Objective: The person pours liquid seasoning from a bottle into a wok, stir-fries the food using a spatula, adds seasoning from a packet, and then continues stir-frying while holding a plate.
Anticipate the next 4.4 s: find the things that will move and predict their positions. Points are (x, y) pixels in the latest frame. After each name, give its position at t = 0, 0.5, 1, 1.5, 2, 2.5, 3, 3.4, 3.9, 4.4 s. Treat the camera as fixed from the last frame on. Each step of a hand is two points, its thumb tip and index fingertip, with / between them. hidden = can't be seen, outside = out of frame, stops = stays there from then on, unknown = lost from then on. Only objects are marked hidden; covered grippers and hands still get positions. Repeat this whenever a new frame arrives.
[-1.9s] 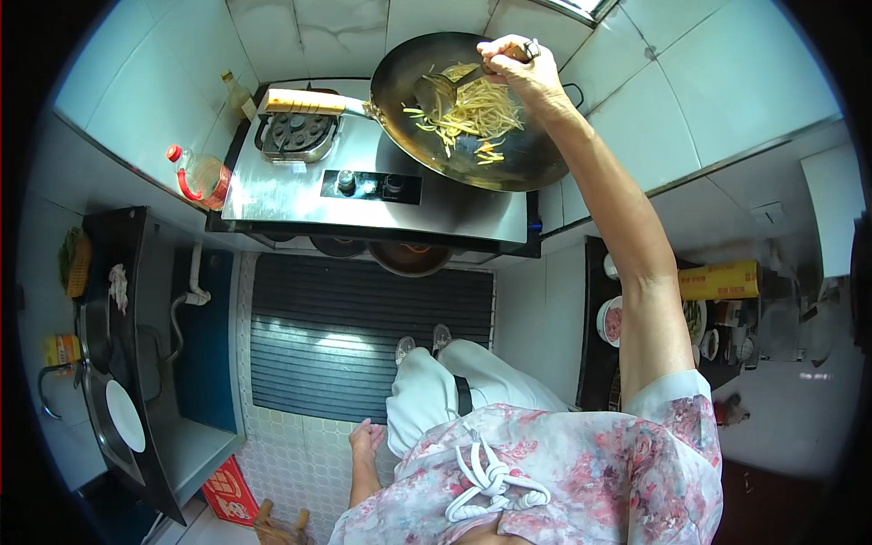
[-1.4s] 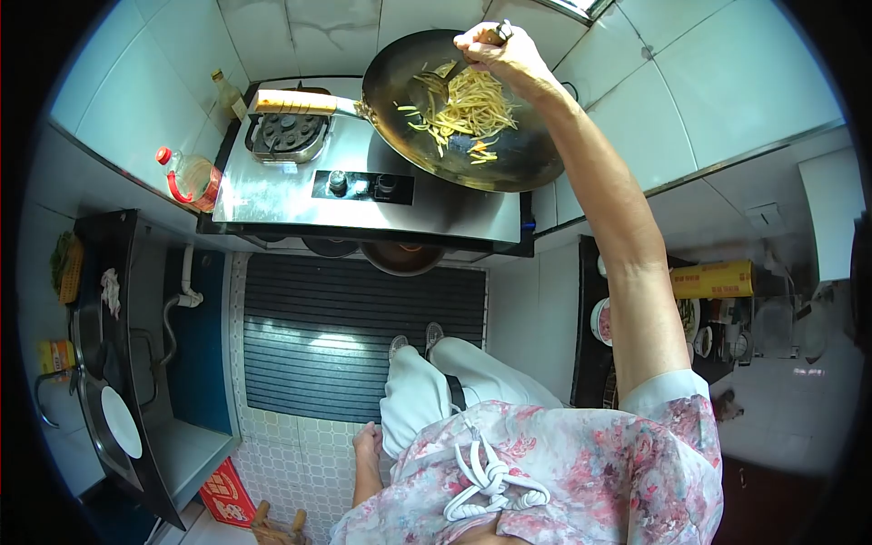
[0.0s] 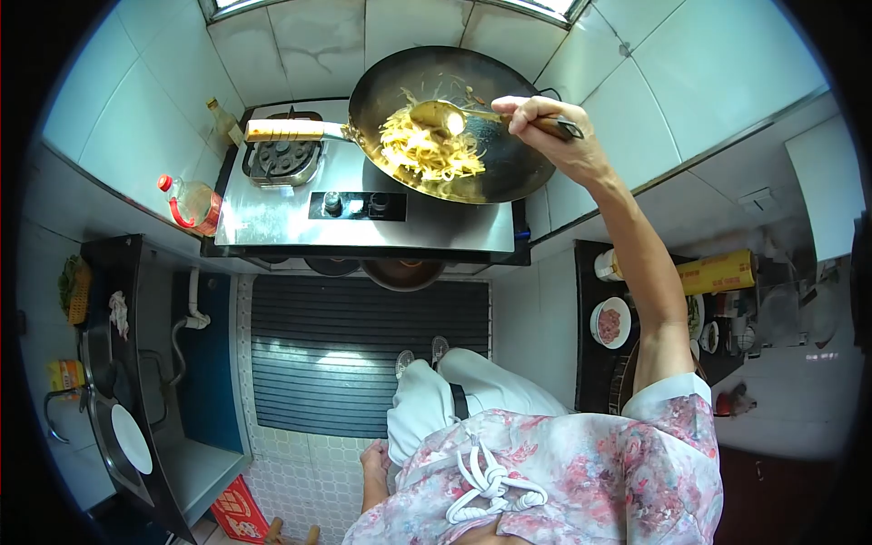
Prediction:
metal spatula with wooden handle: (488, 117) (459, 172) (552, 120) (493, 98) (447, 116) (534, 115) (474, 129) (493, 102) (541, 121) (492, 75)
pile of yellow vegetable strips: (431, 144) (440, 127) (447, 121) (431, 126) (438, 149) (439, 127) (446, 123) (449, 124) (449, 122) (424, 122)
right hand: (518, 127)/(515, 129) (494, 211)/(485, 202) (575, 97)/(578, 93) (513, 91)/(506, 82) (468, 94)/(463, 93) (549, 74)/(547, 72) (516, 106)/(517, 109) (516, 79)/(520, 80) (563, 91)/(564, 90) (501, 50)/(505, 47)

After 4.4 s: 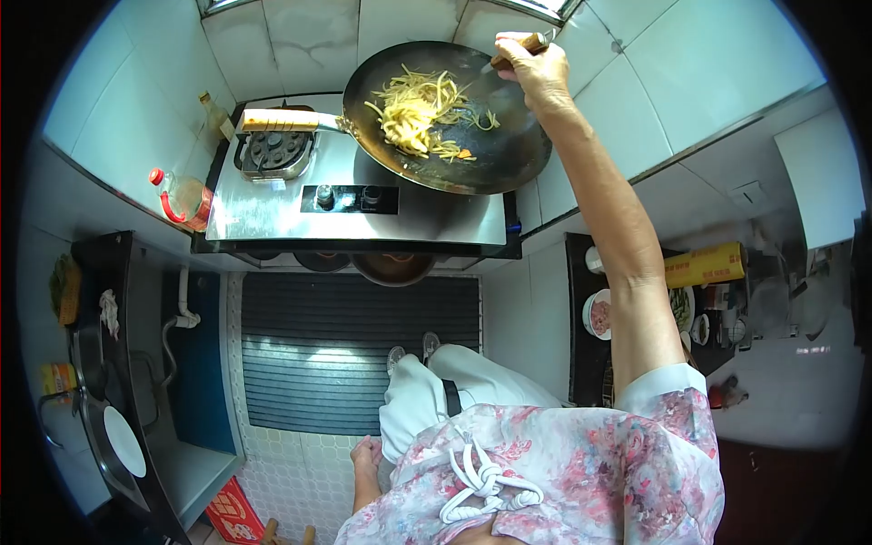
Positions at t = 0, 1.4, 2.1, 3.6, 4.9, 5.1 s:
metal spatula with wooden handle: (488, 68) (541, 97) (485, 66) (526, 92) (479, 155) (482, 179)
pile of yellow vegetable strips: (420, 113) (430, 110) (424, 111) (425, 116) (427, 126) (432, 126)
right hand: (498, 44)/(501, 41) (559, 63)/(555, 62) (493, 51)/(490, 45) (545, 80)/(542, 74) (515, 209)/(508, 203) (511, 212)/(505, 208)

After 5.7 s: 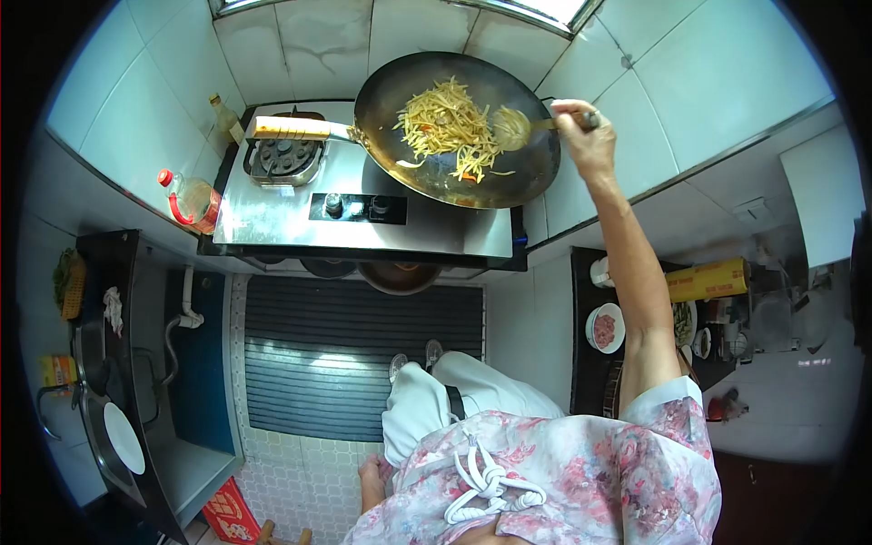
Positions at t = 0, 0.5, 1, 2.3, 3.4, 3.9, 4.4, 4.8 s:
metal spatula with wooden handle: (542, 125) (496, 114) (482, 117) (487, 151) (464, 194) stops
pile of yellow vegetable strips: (447, 127) (430, 122) (437, 147) (444, 136) (453, 135) stops
left hand: (376, 458)/(377, 454) (376, 453)/(376, 445) (378, 452)/(377, 444) (354, 447)/(355, 439) (327, 451)/(331, 447) (277, 494)/(278, 491) (147, 469)/(156, 465) (137, 456)/(146, 455)
right hand: (561, 114)/(557, 107) (525, 105)/(526, 99) (519, 100)/(514, 95) (490, 192)/(481, 184) (460, 416)/(453, 406) (449, 509)/(446, 509) (418, 483)/(420, 482) (300, 436)/(301, 429)

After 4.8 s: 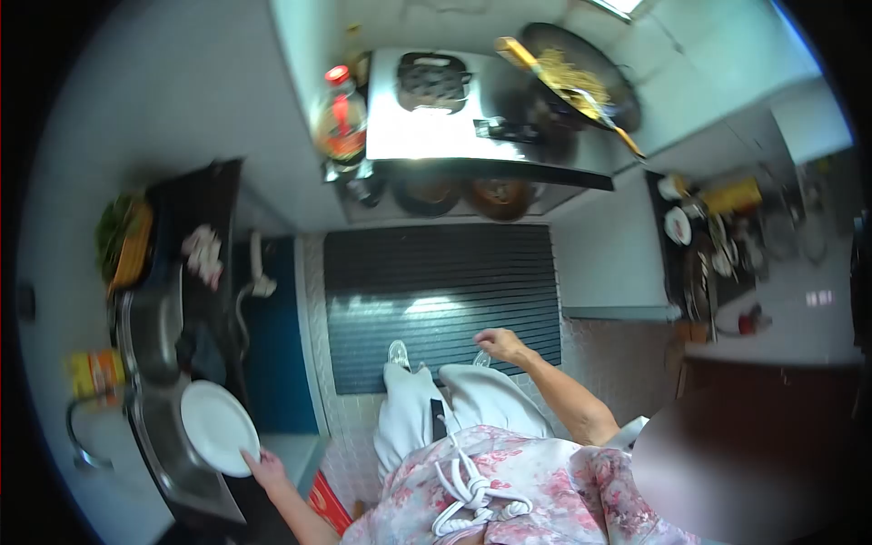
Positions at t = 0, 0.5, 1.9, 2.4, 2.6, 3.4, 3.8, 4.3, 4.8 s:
empty white plate: (219, 428) (224, 393) hidden hidden hidden (506, 284) (505, 291) (498, 325) (494, 300)
pink and white seasoning packet: hidden hidden (806, 156) (806, 156) (804, 157) (752, 209) (696, 163) (655, 93) (645, 71)
left hand: (238, 449)/(249, 445) (267, 401)/(273, 400) (569, 219)/(562, 222) (590, 180)/(583, 184) (592, 181)/(584, 184) (504, 289)/(500, 285) (505, 318)/(496, 318) (503, 351)/(494, 352) (498, 327)/(489, 328)
right hand: (483, 344)/(478, 339) (513, 365)/(508, 361) (808, 213)/(806, 208) (805, 155)/(804, 170) (804, 157)/(803, 170) (747, 214)/(750, 205) (701, 173)/(699, 159) (663, 103)/(661, 95) (650, 79)/(649, 73)

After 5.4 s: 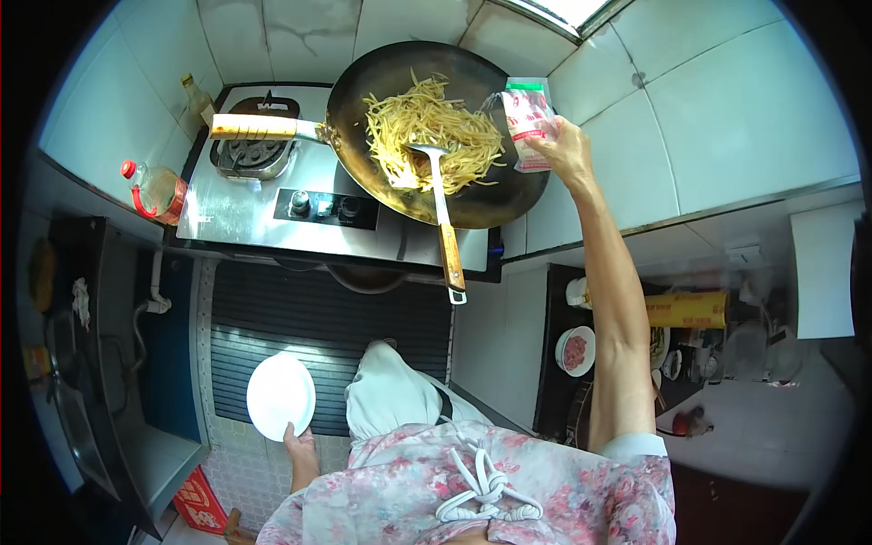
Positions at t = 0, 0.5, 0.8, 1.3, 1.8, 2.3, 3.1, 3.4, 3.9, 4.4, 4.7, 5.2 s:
pink and white seasoning packet: (530, 125) (527, 124) (525, 124) (532, 134) (539, 145) (539, 152) (530, 153) (525, 154) (526, 150) (524, 152) (536, 157) (581, 239)
right hand: (527, 137)/(540, 125) (526, 138)/(538, 126) (524, 137)/(537, 128) (528, 146)/(541, 139) (534, 158)/(546, 148) (532, 168)/(543, 156) (529, 167)/(542, 158) (523, 168)/(534, 159) (524, 164)/(536, 155) (523, 166)/(535, 156) (530, 171)/(539, 160) (578, 247)/(577, 240)

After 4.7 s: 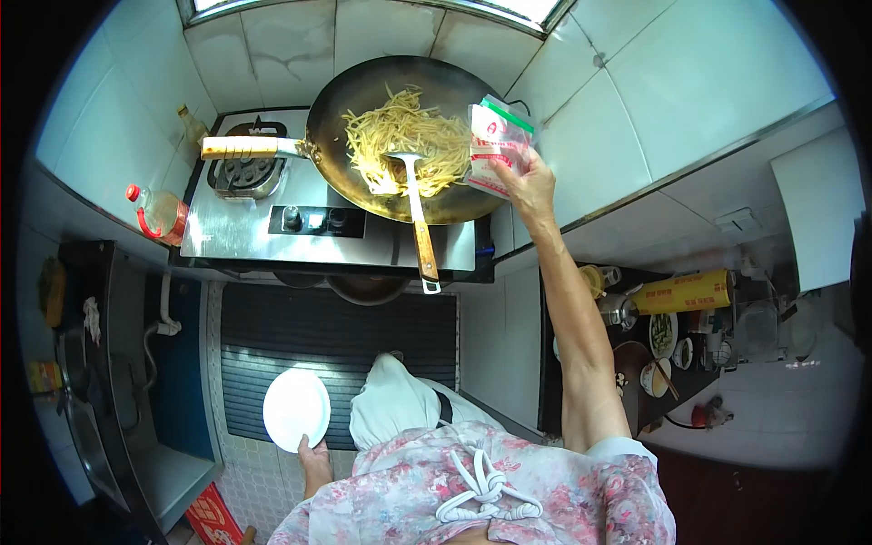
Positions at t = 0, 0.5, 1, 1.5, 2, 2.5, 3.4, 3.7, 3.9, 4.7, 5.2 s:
metal spatula with wooden handle: (417, 213) (417, 213) (417, 213) (417, 213) (417, 213) (417, 213) (457, 147) (535, 133) (504, 148) (528, 133) (435, 120)
pink and white seasoning packet: (499, 147) (547, 217) (756, 373) (835, 264) (799, 275) hidden hidden hidden hidden hidden hidden
pile of yellow vegetable strips: (406, 144) (406, 144) (406, 144) (406, 144) (406, 144) (406, 144) (402, 147) (404, 146) (404, 145) (401, 141) (388, 136)
right hand: (493, 160)/(503, 150) (544, 225)/(544, 219) (750, 376)/(757, 364) (837, 265)/(839, 272) (827, 258)/(832, 252) (618, 300)/(638, 277) (475, 158)/(470, 156) (554, 94)/(553, 94) (524, 118)/(526, 116) (546, 102)/(545, 98) (443, 127)/(435, 119)

